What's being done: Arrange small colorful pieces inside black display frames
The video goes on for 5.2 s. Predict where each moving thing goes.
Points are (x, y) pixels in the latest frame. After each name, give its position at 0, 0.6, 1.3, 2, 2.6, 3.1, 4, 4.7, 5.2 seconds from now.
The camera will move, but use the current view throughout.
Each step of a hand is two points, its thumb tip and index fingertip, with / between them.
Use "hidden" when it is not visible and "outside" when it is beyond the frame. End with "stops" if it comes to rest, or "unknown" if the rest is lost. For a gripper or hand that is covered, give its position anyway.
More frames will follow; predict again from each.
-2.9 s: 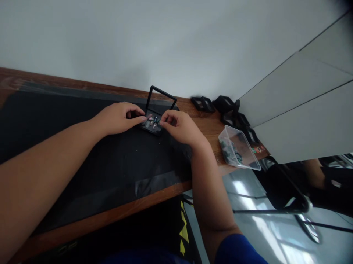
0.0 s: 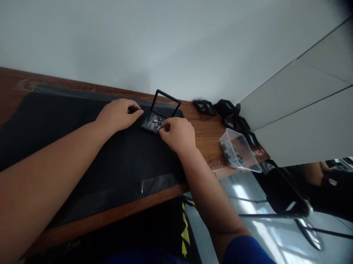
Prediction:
left hand: (141, 113)/(139, 112) (140, 113)/(138, 112) (150, 125)/(145, 115) (151, 124)/(144, 114) (151, 133)/(145, 109) (151, 121)/(143, 115) (147, 117)/(142, 114) (147, 116)/(142, 113) (149, 119)/(143, 114)
right hand: (164, 129)/(161, 129) (159, 132)/(158, 128) (162, 133)/(164, 127) (173, 107)/(180, 98) (170, 97)/(168, 114) (160, 107)/(167, 119) (161, 110)/(166, 119) stops

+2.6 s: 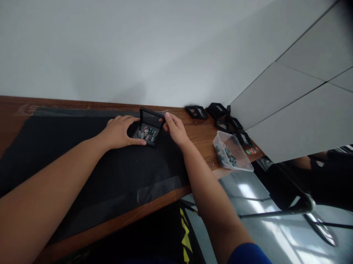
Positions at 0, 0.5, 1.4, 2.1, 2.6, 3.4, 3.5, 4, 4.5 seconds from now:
left hand: (146, 142)/(139, 119) (145, 131)/(137, 125) (141, 127)/(137, 124) (141, 126)/(137, 123) (143, 128)/(138, 124) (145, 129)/(140, 123) (143, 129)/(139, 121) (142, 126)/(142, 119) (133, 131)/(140, 118)
right hand: (159, 109)/(160, 123) (150, 119)/(159, 128) (151, 121)/(158, 128) (152, 122)/(158, 128) (150, 122)/(158, 128) stops

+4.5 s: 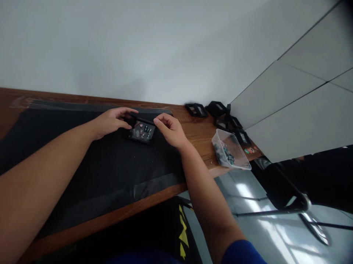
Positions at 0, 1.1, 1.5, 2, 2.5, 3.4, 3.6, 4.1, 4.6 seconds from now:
black display frame with colorful pieces: (142, 130) (142, 130) (141, 130) (142, 130) (141, 130) (140, 130) (140, 130) (141, 130) (154, 113)
left hand: (132, 127)/(139, 114) (136, 132)/(138, 115) (139, 133)/(138, 111) (142, 132)/(138, 113) (145, 134)/(138, 112) (138, 138)/(140, 116) (137, 138)/(140, 116) (137, 137)/(138, 110) (129, 130)/(139, 108)
right hand: (147, 118)/(156, 125) (145, 124)/(156, 128) (144, 125)/(153, 129) (145, 125)/(154, 129) (145, 125)/(154, 129) (142, 146)/(147, 145) (142, 146)/(147, 143) (138, 146)/(147, 117) (145, 128)/(164, 102)

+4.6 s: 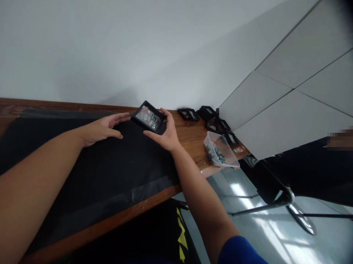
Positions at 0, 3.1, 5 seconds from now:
black display frame with colorful pieces: (149, 118) (236, 136) hidden
left hand: (125, 135)/(133, 114) (125, 116)/(120, 112) (126, 117)/(122, 115)
right hand: (141, 133)/(158, 108) (232, 138)/(241, 136) unknown

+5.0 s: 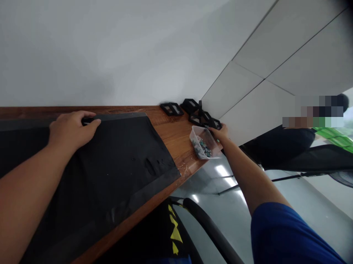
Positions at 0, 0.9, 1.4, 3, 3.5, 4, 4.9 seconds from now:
left hand: (97, 119)/(92, 117) (99, 120)/(94, 118) (99, 120)/(94, 118) (100, 121)/(100, 116) (100, 122)/(100, 117) (102, 122)/(100, 117) (103, 124)/(102, 119)

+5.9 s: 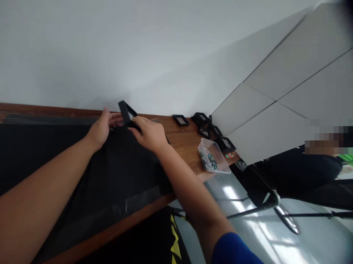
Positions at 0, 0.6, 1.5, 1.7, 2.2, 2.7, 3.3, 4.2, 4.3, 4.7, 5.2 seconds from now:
empty black display frame: (129, 115) (115, 114) (113, 111) (111, 110) (123, 115) (128, 117) (131, 118) (131, 118) (130, 119) (138, 125) (138, 130)
left hand: (109, 103)/(127, 115) (117, 108)/(124, 118) (107, 104)/(124, 113) (100, 99)/(123, 111) (114, 104)/(125, 116) unknown
right hand: (128, 127)/(128, 121) (119, 128)/(115, 126) (116, 130)/(118, 108) (115, 129)/(118, 110) (111, 133)/(126, 108) (114, 135)/(129, 107) (124, 129)/(138, 104) (136, 117)/(154, 100) (135, 118)/(152, 100) (140, 116)/(151, 99) (140, 115)/(146, 110)

